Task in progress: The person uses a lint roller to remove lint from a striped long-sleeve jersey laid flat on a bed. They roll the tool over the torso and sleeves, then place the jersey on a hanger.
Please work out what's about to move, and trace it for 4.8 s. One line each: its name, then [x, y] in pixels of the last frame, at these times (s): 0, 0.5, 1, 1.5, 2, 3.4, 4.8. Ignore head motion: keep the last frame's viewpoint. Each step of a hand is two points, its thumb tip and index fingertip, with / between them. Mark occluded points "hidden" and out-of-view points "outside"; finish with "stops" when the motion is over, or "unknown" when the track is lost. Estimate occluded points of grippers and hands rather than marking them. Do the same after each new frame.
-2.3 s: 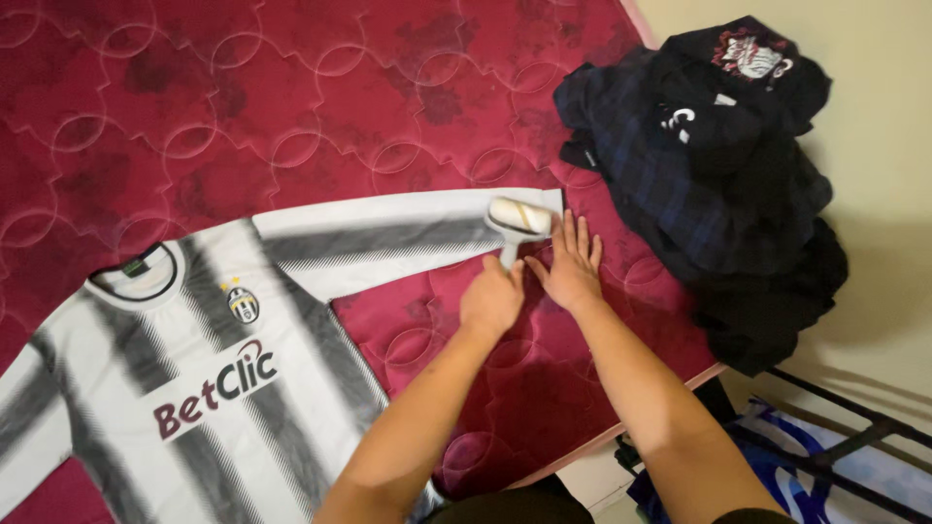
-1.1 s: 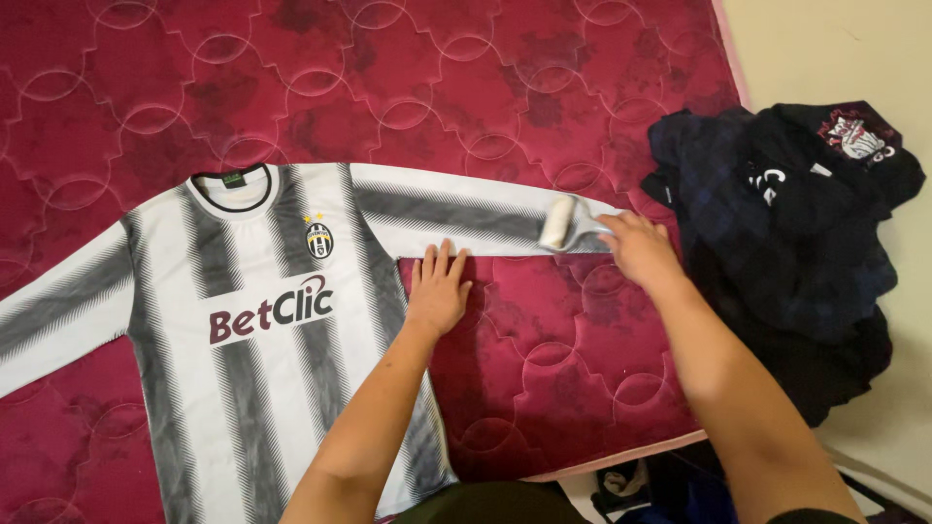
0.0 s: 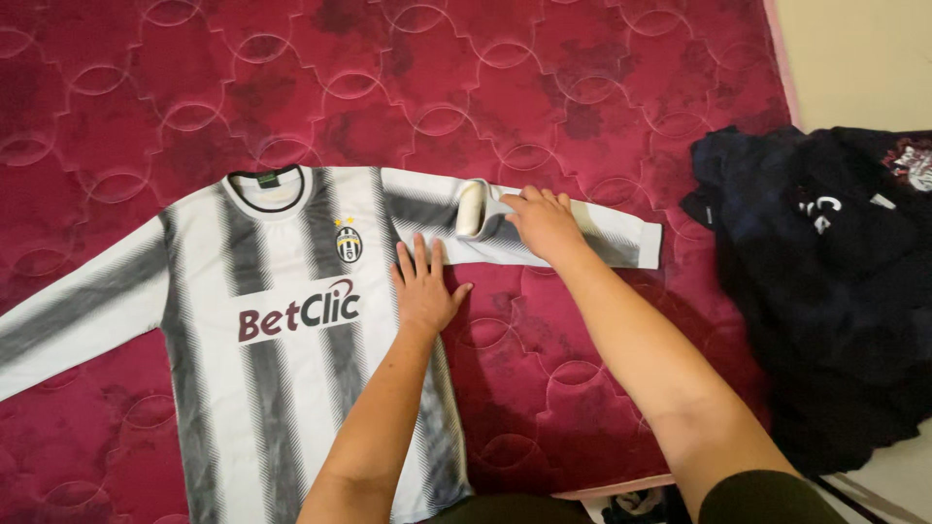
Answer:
lint roller with grey handle: [482, 210] [586, 232] [424, 199] [503, 203] [585, 217] [677, 285] [664, 228]
left hand: [469, 285]/[432, 239] [459, 278]/[436, 237] [416, 249]/[384, 222] [437, 256]/[420, 223] [439, 274]/[440, 264] [492, 506]/[490, 460] outside/[563, 515]
right hand: [510, 220]/[502, 198] [611, 249]/[609, 227] [456, 215]/[451, 188] [540, 216]/[530, 191] [630, 238]/[623, 215] [663, 367]/[714, 344] outside

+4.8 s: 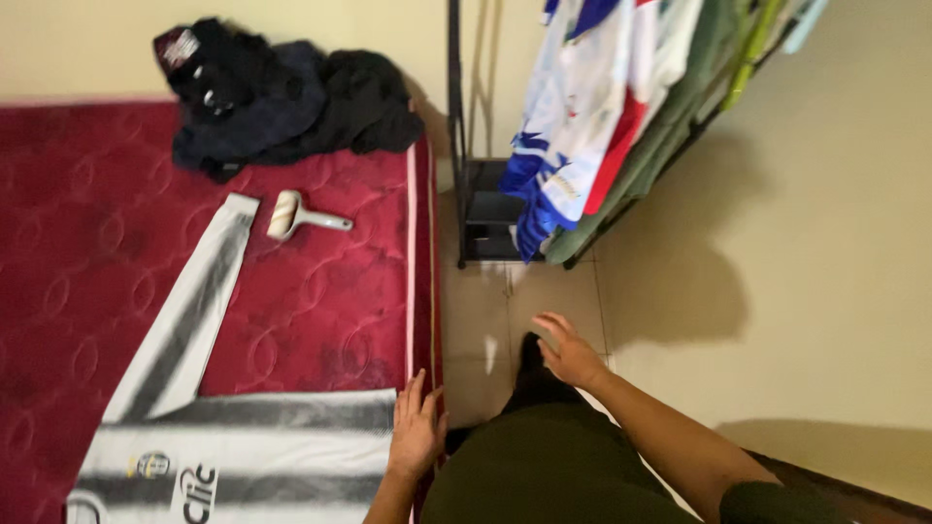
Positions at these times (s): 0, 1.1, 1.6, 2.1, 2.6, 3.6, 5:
white plastic hanger: hidden outside outside outside outside [449, 212] outside
left hand: [446, 414]/[437, 387] outside outside outside outside [409, 293]/[376, 252] outside
right hand: [538, 344]/[533, 318] outside outside outside outside [539, 198]/[493, 164] [83, 456]/[88, 467]

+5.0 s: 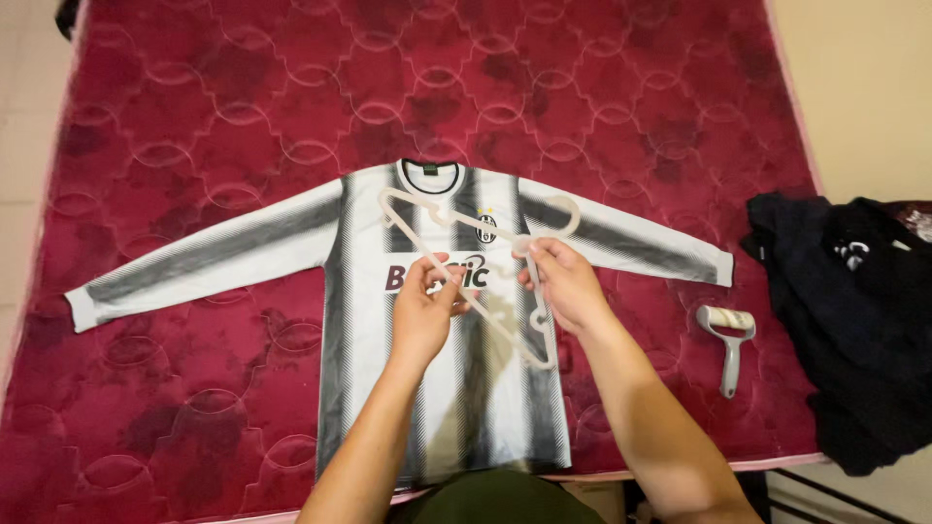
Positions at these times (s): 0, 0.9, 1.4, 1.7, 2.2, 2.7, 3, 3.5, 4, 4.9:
black and white striped jersey: [437, 306] [438, 304] [431, 298] [433, 299] [431, 293] [430, 289] [433, 299] [428, 297] [427, 277] [465, 289]
white plastic hanger: [488, 262] [424, 104] [409, 166] [420, 185] [414, 191] [444, 179] [443, 175] [457, 175] [412, 151] [483, 165]
left hand: [455, 281]/[447, 261] [430, 206]/[427, 201] [429, 195]/[424, 191] [425, 196]/[417, 195] [425, 190]/[410, 191] [418, 194]/[403, 199] [399, 189]/[387, 188] [358, 174]/[355, 177] [392, 155]/[380, 146] [439, 176]/[426, 153]
right hand: [538, 252]/[526, 255] [460, 107]/[454, 106] [429, 150]/[424, 156] [435, 168]/[432, 172] [427, 183]/[427, 188] [461, 164]/[459, 170] [458, 159]/[457, 167] [456, 168]/[463, 178] [417, 154]/[420, 160] [520, 182]/[509, 170]

